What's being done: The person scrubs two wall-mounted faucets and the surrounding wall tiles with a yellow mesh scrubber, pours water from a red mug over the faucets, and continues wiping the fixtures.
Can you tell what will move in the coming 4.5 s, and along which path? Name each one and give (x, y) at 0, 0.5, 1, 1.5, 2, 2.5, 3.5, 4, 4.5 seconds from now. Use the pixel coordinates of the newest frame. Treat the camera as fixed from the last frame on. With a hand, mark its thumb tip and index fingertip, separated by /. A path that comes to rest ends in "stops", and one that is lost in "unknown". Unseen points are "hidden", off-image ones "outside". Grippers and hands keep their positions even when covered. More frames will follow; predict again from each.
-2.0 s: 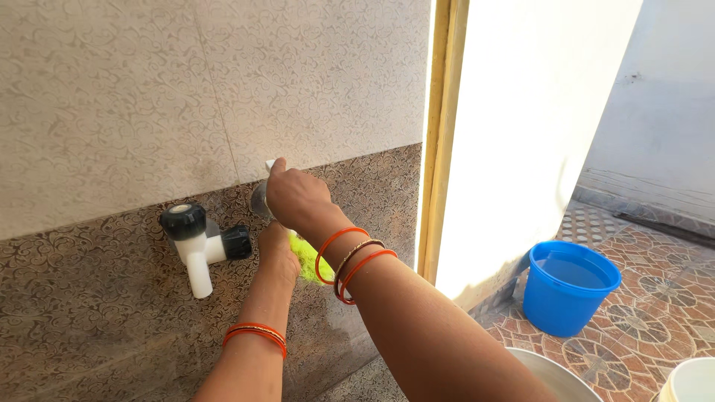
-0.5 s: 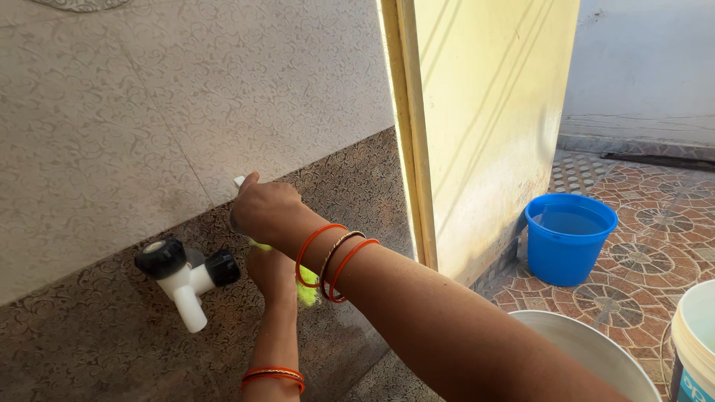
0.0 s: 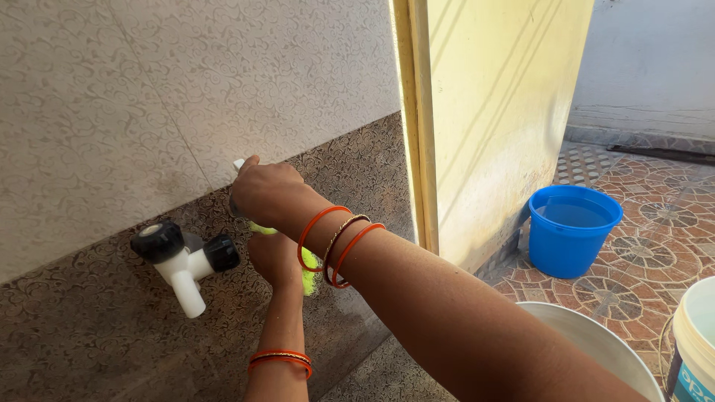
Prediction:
yellow mesh scrubber: (306, 268) (339, 302) (376, 305) (423, 320) (504, 300) (498, 316) (429, 377) (416, 362) (451, 350)
red plastic mug: hidden (520, 392) (520, 392) (520, 392) (541, 387) (555, 377) (493, 341) (506, 331) (424, 178)
small stained white bucket: (587, 355) (587, 355) (587, 355) (587, 355) (587, 355) (634, 329) (513, 348) (470, 337) (477, 357)
left hand: (291, 222)/(282, 230) (343, 261)/(335, 260) (385, 287)/(384, 276) (435, 313)/(433, 300) (525, 331)/(540, 316) (505, 349)/(527, 341) outside/(463, 379) (455, 370)/(447, 359) (455, 334)/(447, 333)
right hand: (246, 200)/(258, 162) (335, 241)/(344, 228) (458, 299)/(465, 300) (513, 354)/(513, 356) (501, 391)/(491, 384) outside/(482, 399) (463, 368)/(465, 361) (470, 330)/(465, 319) (376, 186)/(365, 179)

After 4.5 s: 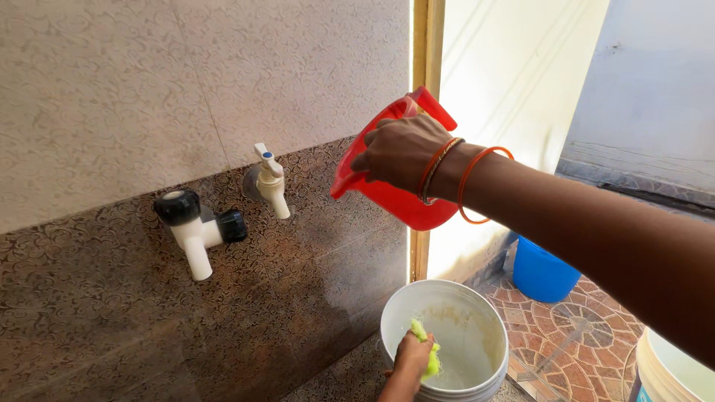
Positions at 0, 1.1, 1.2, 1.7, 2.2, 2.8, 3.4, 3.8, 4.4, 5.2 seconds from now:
yellow mesh scrubber: (426, 348) (314, 259) (309, 255) (306, 260) (305, 261) (304, 278) (293, 276) (289, 278) (261, 279) (272, 270)
red plastic mug: (400, 168) (332, 91) (332, 91) (335, 103) (330, 129) (341, 124) (366, 161) (356, 212) (199, 81) (242, 102)
left hand: (431, 333)/(424, 333) (308, 226)/(302, 231) (307, 224)/(302, 226) (306, 230)/(307, 224) (307, 239)/(309, 229) (307, 254)/(309, 245) (296, 254)/(297, 246) (291, 253)/(296, 241) (268, 251)/(273, 241) (264, 242)/(265, 234)
right hand: (370, 179)/(363, 174) (295, 127)/(292, 121) (295, 126)/(294, 120) (289, 136)/(293, 133) (297, 117)/(295, 106) (314, 118)/(315, 117) (331, 123)/(318, 119) (307, 189)/(298, 191) (184, 149)/(163, 128) (187, 149)/(192, 142)

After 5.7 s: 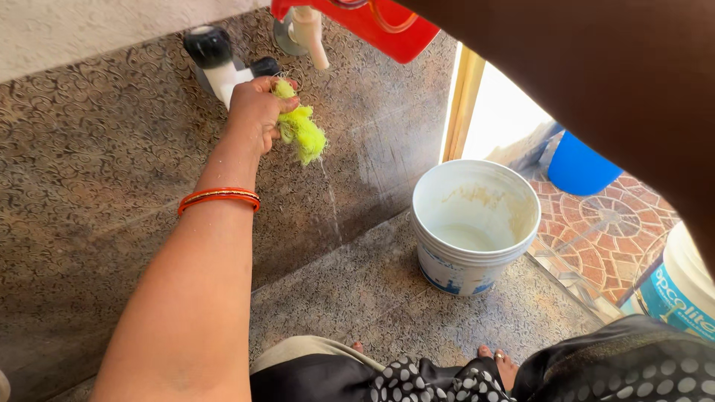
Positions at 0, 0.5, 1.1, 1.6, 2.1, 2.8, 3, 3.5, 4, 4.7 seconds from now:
yellow mesh scrubber: (299, 127) (318, 135) (305, 135) (321, 117) (328, 87) (302, 28) (307, 27) outside outside outside
red plastic mug: outside (456, 89) (456, 228) (467, 231) (467, 231) (467, 231) (467, 231) hidden hidden hidden
left hand: (297, 100)/(296, 88) (318, 112)/(317, 98) (303, 106)/(302, 94) (305, 104)/(293, 95) (281, 80)/(286, 75) (274, 52)/(272, 32) (271, 52)/(277, 35) (262, 42)/(259, 14) (262, 24)/outside (256, 13)/outside

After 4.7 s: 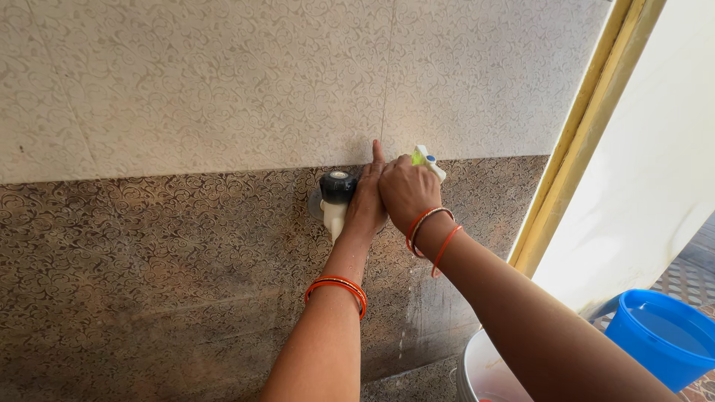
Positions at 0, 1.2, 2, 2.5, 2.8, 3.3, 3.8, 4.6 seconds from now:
yellow mesh scrubber: (419, 160) (414, 146) (421, 123) (448, 141) (426, 111) (397, 156) (416, 166) (404, 199)
left hand: (393, 174)/(369, 137) (382, 182)/(376, 130) (383, 178)/(381, 134) (393, 171)/(384, 140) (393, 173)/(385, 141) (385, 178)/(394, 157) (387, 178)/(397, 161) (397, 178)/(389, 168)
right hand: (396, 183)/(401, 173) (416, 139)/(408, 157) (414, 126)/(401, 132) (433, 140)/(434, 137) (415, 126)/(402, 100) (404, 154)/(398, 155) (410, 165)/(404, 154) (386, 181)/(387, 173)

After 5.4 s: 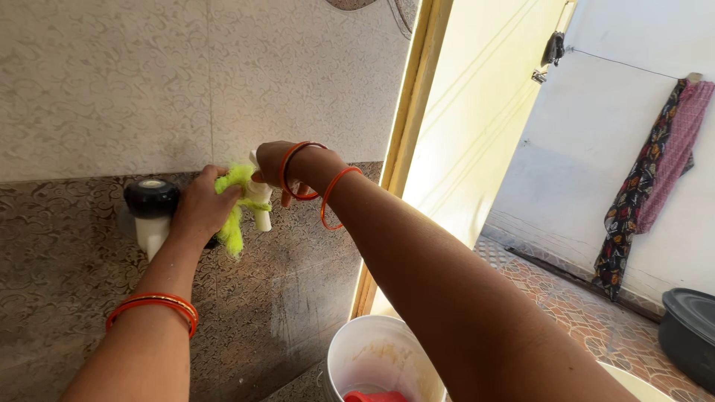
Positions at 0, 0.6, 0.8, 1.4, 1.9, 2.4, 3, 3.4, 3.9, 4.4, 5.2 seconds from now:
yellow mesh scrubber: (235, 201) (236, 190) (223, 160) (196, 92) (208, 135) (234, 174) (249, 162) (246, 161) (249, 162) (243, 163) (235, 176)
left hand: (240, 187)/(223, 170) (235, 178)/(223, 159) (224, 152)/(207, 129) (189, 82)/(153, 62) (193, 141)/(193, 85) (240, 169)/(211, 146) (251, 170)/(228, 149) (252, 167)/(231, 151) (247, 171)/(232, 150) (241, 162)/(225, 145) (238, 171)/(229, 157)
right hand: (257, 179)/(271, 182) (264, 165)/(267, 171) (277, 150)/(268, 129) (247, 162)/(254, 124) (245, 167)/(248, 151) (257, 153)/(267, 146) (254, 155)/(262, 176) (257, 153)/(264, 176) (258, 159)/(266, 181) (255, 157)/(265, 181) (259, 164)/(266, 184)

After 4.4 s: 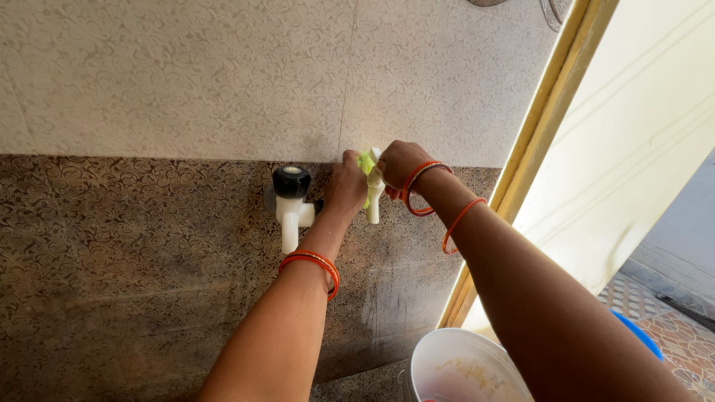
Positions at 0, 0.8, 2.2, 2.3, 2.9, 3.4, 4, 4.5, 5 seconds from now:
left hand: (365, 168)/(353, 153) (362, 176)/(356, 164) (366, 178)/(350, 171) (361, 172)/(348, 166) (366, 159)/(351, 152) (368, 156)/(354, 153) (369, 155)/(355, 153) stops
right hand: (379, 165)/(384, 186) (381, 171)/(384, 189) (374, 166)/(383, 188) (375, 168)/(383, 189) (376, 165)/(380, 187) (375, 168)/(381, 188) (378, 166)/(382, 187) (381, 165)/(381, 153) (382, 172)/(379, 159)

